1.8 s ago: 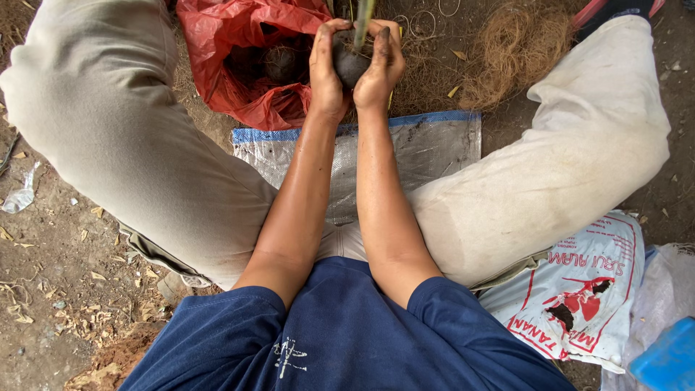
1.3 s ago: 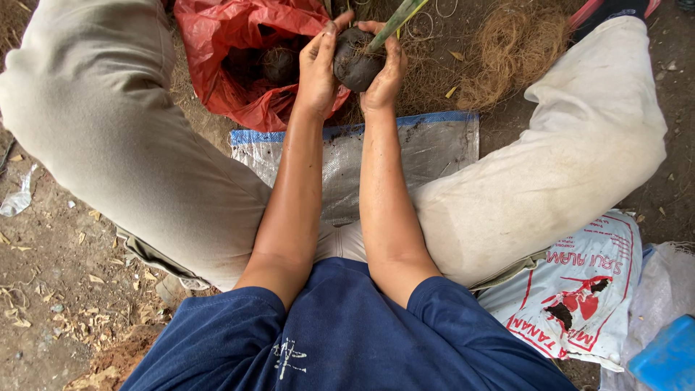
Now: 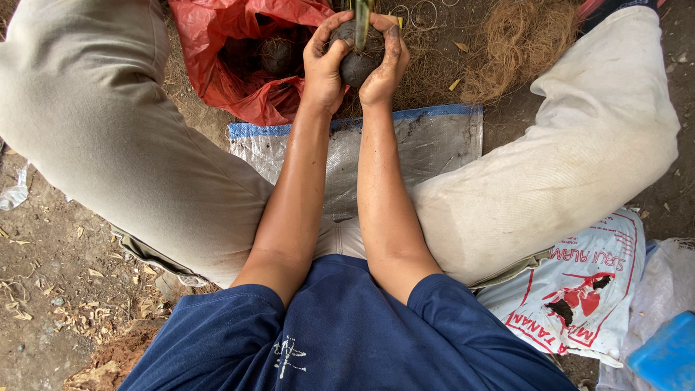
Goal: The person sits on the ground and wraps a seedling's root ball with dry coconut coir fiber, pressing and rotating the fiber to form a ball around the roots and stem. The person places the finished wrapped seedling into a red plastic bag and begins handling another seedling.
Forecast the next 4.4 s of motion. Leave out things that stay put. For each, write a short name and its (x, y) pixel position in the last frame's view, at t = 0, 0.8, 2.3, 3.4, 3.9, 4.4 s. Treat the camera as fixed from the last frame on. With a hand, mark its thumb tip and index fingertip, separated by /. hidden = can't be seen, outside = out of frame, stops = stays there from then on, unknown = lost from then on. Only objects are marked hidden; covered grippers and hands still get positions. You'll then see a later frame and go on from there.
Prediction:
seedling with soil root ball: (358, 54) (350, 63) (425, 98) (380, 68) (371, 63) (362, 42)
clump of brown coir fiber: (517, 48) (517, 48) (480, 63) (479, 101) (381, 63) (361, 44)
left hand: (349, 42)/(351, 16) (330, 35)/(348, 23) (417, 73)/(450, 49) (365, 44)/(372, 45) (357, 50)/(373, 26) (342, 73)/(340, 5)
right hand: (394, 33)/(366, 20) (377, 43)/(362, 36) (469, 86)/(473, 59) (513, 129)/(539, 82) (396, 54)/(411, 27) (364, 47)/(391, 1)

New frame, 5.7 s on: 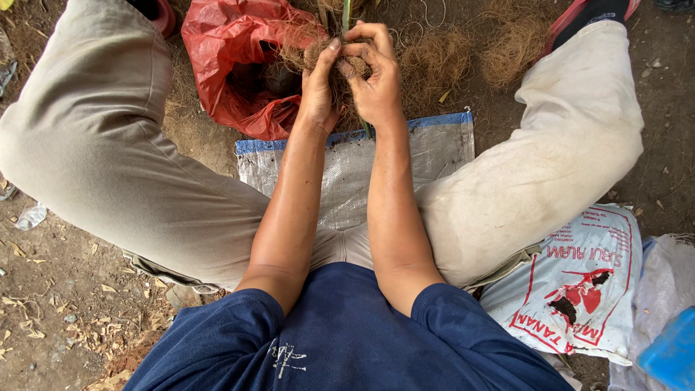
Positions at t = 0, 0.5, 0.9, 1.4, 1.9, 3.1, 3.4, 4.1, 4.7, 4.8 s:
seedling with soil root ball: (341, 60) (330, 51) (347, 53) (361, 65) (383, 70) (347, 58) (347, 61) (366, 77) (458, 97) (450, 98)
clump of brown coir fiber: (331, 56) (322, 51) (343, 56) (355, 66) (383, 68) (347, 58) (347, 62) (366, 79) (452, 99) (446, 100)
left hand: (333, 50)/(336, 47) (318, 40)/(321, 35) (332, 56)/(332, 37) (352, 56)/(341, 37) (401, 88)/(412, 57) (331, 46)/(315, 37) (346, 55)/(324, 31) (354, 74)/(358, 55) (432, 84)/(410, 49) (429, 87)/(421, 61)
right hand: (336, 65)/(336, 57) (369, 45)/(381, 22) (374, 47)/(375, 23) (393, 66)/(387, 47) (418, 66)/(394, 50) (386, 51)/(391, 43) (387, 51)/(388, 29) (409, 64)/(400, 52) (492, 98)/(476, 70) (486, 98)/(464, 71)

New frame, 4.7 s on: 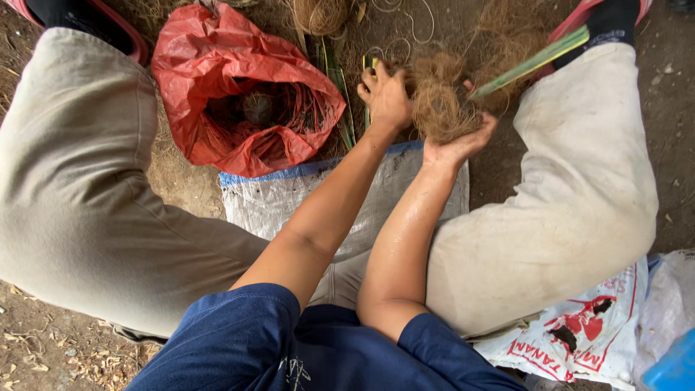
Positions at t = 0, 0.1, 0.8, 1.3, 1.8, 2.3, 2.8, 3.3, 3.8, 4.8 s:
seedling with soil root ball: (451, 112) (443, 113) (405, 122) (402, 119) (410, 102) (402, 82) (382, 82) (371, 80) (360, 81) (329, 76)
clump of brown coir fiber: (445, 114) (439, 115) (402, 124) (399, 121) (407, 105) hidden hidden hidden hidden hidden
clump of brown coir fiber: (432, 72) (430, 74) (398, 68) (350, 36) (346, 48) (366, 75) (353, 65) (366, 77) (357, 79) (328, 78)
left hand: (424, 96)/(400, 59) (421, 98)/(412, 71) (392, 65)/(395, 54) (324, 20)/(326, 7) (346, 60)/(341, 39) (368, 98)/(374, 66) (356, 92)/(309, 53) (363, 94)/(342, 53) (341, 93)/(334, 48) (293, 73)/(280, 52)
right hand: (488, 114)/(470, 84) (482, 113)/(457, 85) (439, 112)/(421, 96) (437, 108)/(436, 115) (444, 91)/(426, 78) (437, 85)/(422, 70) (414, 80)/(404, 64) (419, 83)/(415, 56) (380, 78)/(374, 66) (370, 67)/(372, 49)

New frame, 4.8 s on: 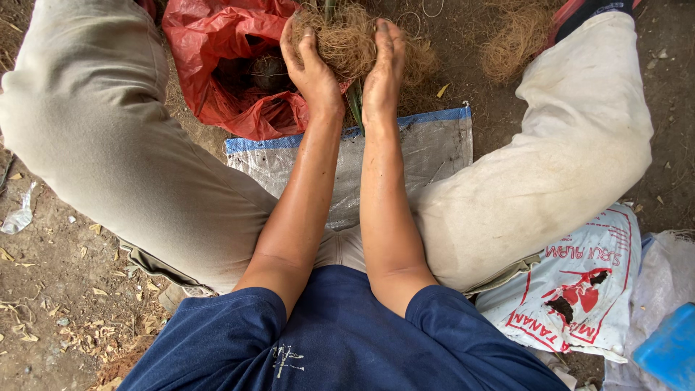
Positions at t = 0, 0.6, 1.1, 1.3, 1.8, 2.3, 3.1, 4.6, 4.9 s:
seedling with soil root ball: (341, 43) (365, 53) (367, 49) (377, 49) (368, 47) (371, 45) (467, 66) (372, 51) (373, 60)
tuft of brown coir fiber: (418, 60) (418, 60) (418, 60) (418, 60) (418, 60) (418, 60) (423, 69) (352, 47) (358, 61)
left hand: (306, 38)/(294, 18) (342, 46)/(352, 27) (354, 46)/(332, 9) (363, 62)/(337, 13) (388, 70)/(360, 14) (355, 52)/(347, 22) (419, 77)/(422, 49) (341, 30)/(351, 5) (331, 30)/(374, 11)
right hand: (383, 34)/(384, 19) (387, 44)/(382, 31) (388, 43)/(378, 31) (409, 52)/(401, 35) (395, 61)/(399, 41) (375, 54)/(398, 31) (490, 81)/(483, 61) (362, 63)/(377, 17) (376, 85)/(390, 21)

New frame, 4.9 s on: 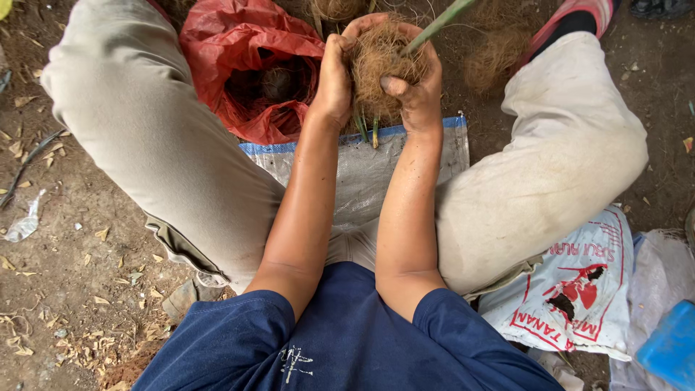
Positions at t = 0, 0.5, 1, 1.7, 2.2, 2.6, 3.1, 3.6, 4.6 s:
seedling with soil root ball: (383, 65) (349, 50) (337, 44) (354, 49) (354, 60) (352, 53) (359, 55) (328, 50) (340, 59)
left hand: (345, 39)/(383, 23) (356, 63)/(338, 18) (345, 48)/(316, 23) (352, 47)/(342, 24) (333, 42)/(341, 43) (343, 47)/(339, 32) (357, 51)/(316, 15) (336, 40)/(321, 24) (336, 42)/(333, 34)
right hand: (388, 85)/(398, 31) (361, 85)/(361, 25) (369, 40)/(360, 20) (394, 53)/(392, 40) (358, 51)/(358, 43) (372, 51)/(369, 20) (381, 54)/(366, 39) (356, 43)/(354, 28) (347, 64)/(348, 45)

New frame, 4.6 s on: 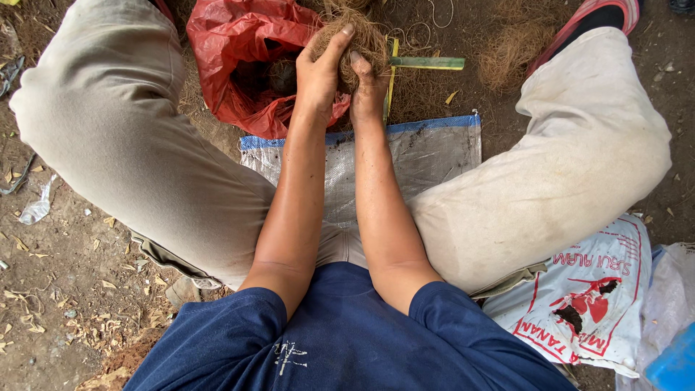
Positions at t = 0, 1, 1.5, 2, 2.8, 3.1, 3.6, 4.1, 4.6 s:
seedling with soil root ball: (351, 52) (354, 54) (351, 57) (349, 55) (345, 65) (342, 64) (357, 58) (366, 64) (347, 57)
loose wisps of coir fiber: (415, 93) (415, 93) (415, 93) (413, 69) (427, 81) (441, 55) (437, 23) (363, 47) (338, 49)
left hand: (346, 35)/(344, 25) (353, 43)/(343, 20) (344, 46)/(340, 34) (330, 44)/(330, 35) (325, 53)/(321, 46) (321, 52)/(320, 43) (367, 54)/(347, 30) (395, 69)/(343, 17) (365, 54)/(314, 28)
right hand: (357, 58)/(360, 37) (361, 52)/(359, 35) (366, 53)/(384, 35) (392, 121)/(407, 87) (428, 98)/(442, 80) (453, 76)/(476, 50) (458, 52)/(481, 28) (369, 65)/(381, 39) (350, 57)/(422, 47)

